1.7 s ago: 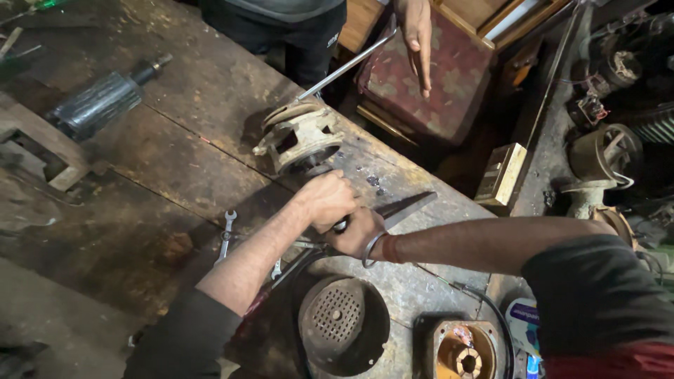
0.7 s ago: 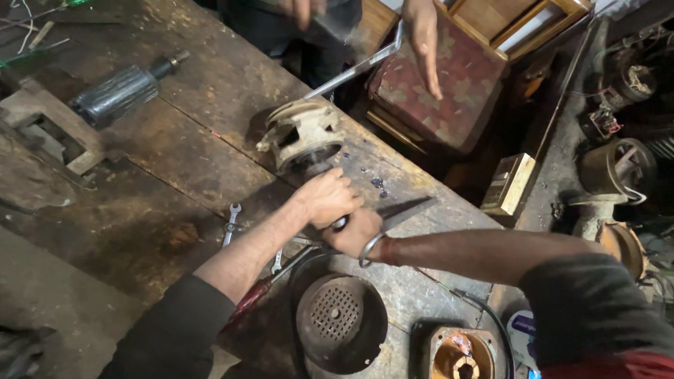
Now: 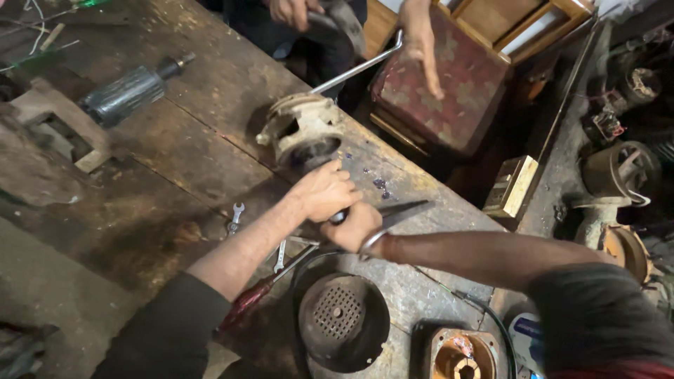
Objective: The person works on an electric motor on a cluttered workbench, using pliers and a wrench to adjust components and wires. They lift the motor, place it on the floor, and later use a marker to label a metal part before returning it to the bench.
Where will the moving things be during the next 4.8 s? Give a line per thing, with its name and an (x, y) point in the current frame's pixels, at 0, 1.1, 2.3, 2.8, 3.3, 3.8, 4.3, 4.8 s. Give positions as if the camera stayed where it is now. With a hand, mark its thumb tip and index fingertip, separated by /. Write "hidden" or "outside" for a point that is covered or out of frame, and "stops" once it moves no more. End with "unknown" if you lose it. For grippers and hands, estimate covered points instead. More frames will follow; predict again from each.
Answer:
left hand: (334, 206)/(346, 200) (334, 207)/(340, 204) (332, 202)/(354, 183) (166, 360)/(152, 352) outside (10, 307)/(7, 304) outside/(3, 260) outside
right hand: (319, 228)/(329, 218) (314, 232)/(327, 223) (310, 223)/(332, 208) (310, 219)/(333, 204) (310, 205)/(327, 191) (317, 258)/(332, 256) (216, 325)/(221, 322) (200, 238)/(213, 233)

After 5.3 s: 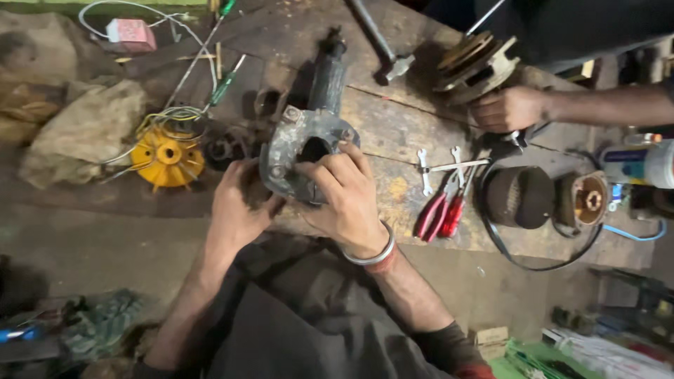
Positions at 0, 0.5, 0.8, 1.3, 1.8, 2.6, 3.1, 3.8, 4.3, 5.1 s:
rusty pump housing with rotor: (309, 147) (351, 173) (362, 174) (364, 178) (356, 162) (306, 159) (307, 166) (359, 186) (345, 188) (352, 184)
left hand: (281, 193)/(265, 162) (326, 205)/(301, 176) (354, 176)/(315, 148) (353, 168)/(334, 149) (358, 186)/(333, 148) (296, 198)/(268, 155) (299, 204)/(279, 168) (334, 218)/(308, 184) (280, 197)/(275, 159) (308, 239)/(276, 192)
right hand: (287, 200)/(296, 163) (408, 197)/(441, 185) (413, 199)/(442, 189) (421, 198)/(444, 196) (380, 205)/(399, 182) (335, 231)/(357, 165) (335, 219)/(351, 170) (404, 230)/(407, 176) (377, 232)/(379, 176) (404, 218)/(411, 170)

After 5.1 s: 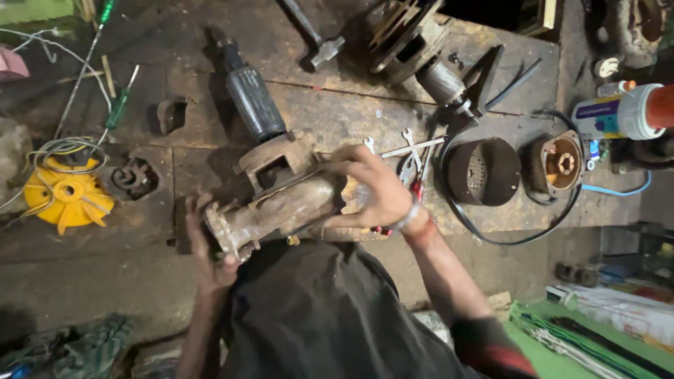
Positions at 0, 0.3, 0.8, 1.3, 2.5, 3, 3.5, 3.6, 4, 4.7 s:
rusty pump housing with rotor: (279, 189) (281, 190) (281, 190) (281, 190) (292, 187) (296, 188) (315, 190) (316, 191) (320, 184) (321, 187)
black marker pen: hidden hidden (363, 131) (334, 126) (371, 253) (356, 244) (369, 238) (360, 237) stops
left hand: (231, 260)/(192, 212) (151, 235)/(164, 228) (170, 230)/(181, 232) (167, 254)/(179, 250) (209, 205)/(217, 199) (233, 197)/(226, 207) (283, 203)/(268, 204) (282, 202)/(267, 205) (288, 201)/(276, 200) (285, 204)/(270, 206)
right hand: (333, 222)/(329, 169) (448, 188)/(453, 183) (462, 180)/(458, 160) (326, 141)/(336, 133) (350, 226)/(345, 211) (326, 223)/(332, 214) (342, 216)/(349, 208) (336, 217)/(341, 207) (332, 209)/(334, 201) (333, 212)/(338, 205)

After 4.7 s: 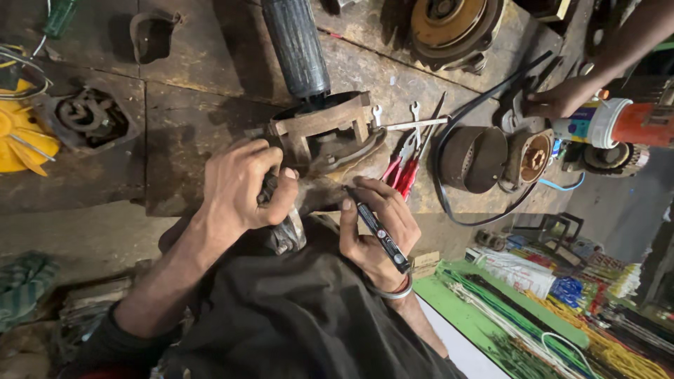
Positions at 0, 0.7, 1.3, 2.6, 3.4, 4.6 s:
black marker pen: (380, 234) (398, 233) (393, 233) (403, 226) (397, 238) (404, 227)
right hand: (350, 197)/(356, 190) (368, 197)/(378, 188) (362, 199)/(369, 191) (372, 192)/(381, 183) (362, 202)/(372, 195) (369, 192)/(376, 185)

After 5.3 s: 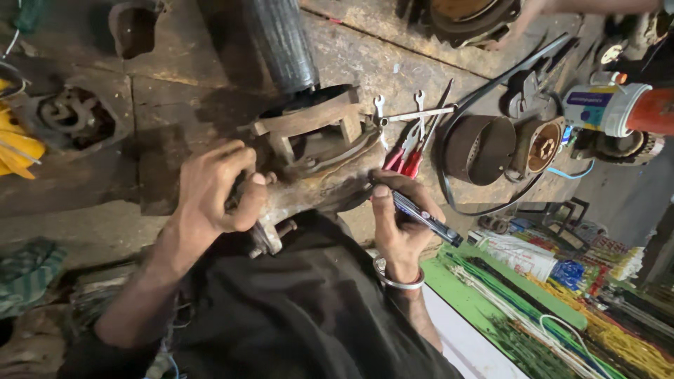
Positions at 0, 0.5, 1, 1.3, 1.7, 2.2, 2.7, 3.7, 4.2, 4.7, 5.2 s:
rusty pump housing with rotor: (316, 163) (314, 164) (312, 162) (312, 161) (313, 162) (313, 163) (312, 162) (313, 162) (311, 165) (289, 163) (289, 157)
black marker pen: (419, 215) (410, 212) (407, 217) (410, 213) (411, 210) (418, 208) (417, 207) (405, 215) (419, 206) (411, 215) (405, 235)
left hand: (258, 184)/(243, 179) (251, 185)/(240, 175) (250, 184)/(237, 175) (252, 181)/(243, 166) (253, 180)/(245, 167) (253, 183)/(240, 175) (250, 184)/(238, 176) (250, 182)/(242, 168) (249, 181)/(237, 172) (212, 173)/(204, 161) (155, 168)/(148, 163)
right hand: (380, 186)/(383, 178) (369, 185)/(373, 181) (365, 191)/(370, 183) (371, 185)/(375, 177) (369, 184)/(374, 176) (377, 182)/(382, 171) (378, 180)/(382, 170) (365, 185)/(372, 178) (383, 178)/(386, 170) (385, 200)/(383, 186) (382, 218)/(383, 207)

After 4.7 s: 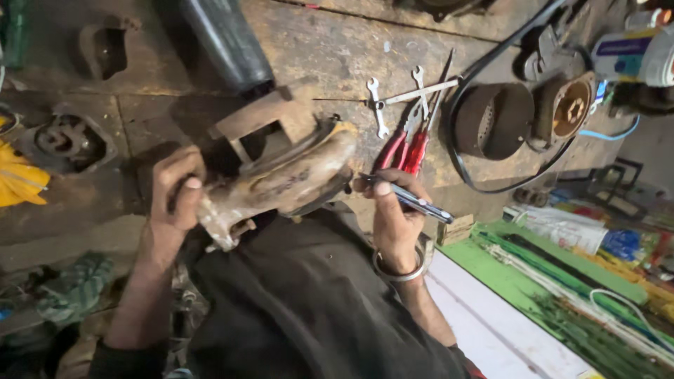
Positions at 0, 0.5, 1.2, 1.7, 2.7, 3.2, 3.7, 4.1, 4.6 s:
black marker pen: (413, 200) (409, 222) (402, 290) (419, 288) (392, 359) (379, 354) (366, 321) (367, 287) (397, 291)
perforated round metal fan cover: (494, 120) (494, 120) (494, 120) (494, 120) (495, 152) (498, 156) (503, 149) (508, 142) (508, 142)
left hand: (201, 179)/(196, 168) (148, 181)/(146, 176) (305, 218)/(313, 252) (381, 246)/(372, 260) (358, 268)/(356, 312) (350, 283)/(339, 314) (321, 255)/(322, 279) (288, 239)/(306, 267) (196, 231)/(228, 236)
right hand: (383, 187)/(382, 173) (382, 206)/(383, 194) (363, 286)/(376, 269) (383, 276)/(406, 264) (491, 162)/(495, 157) (495, 171)/(499, 164) (490, 173)/(490, 167) (359, 282)/(364, 254) (357, 286)/(360, 265)

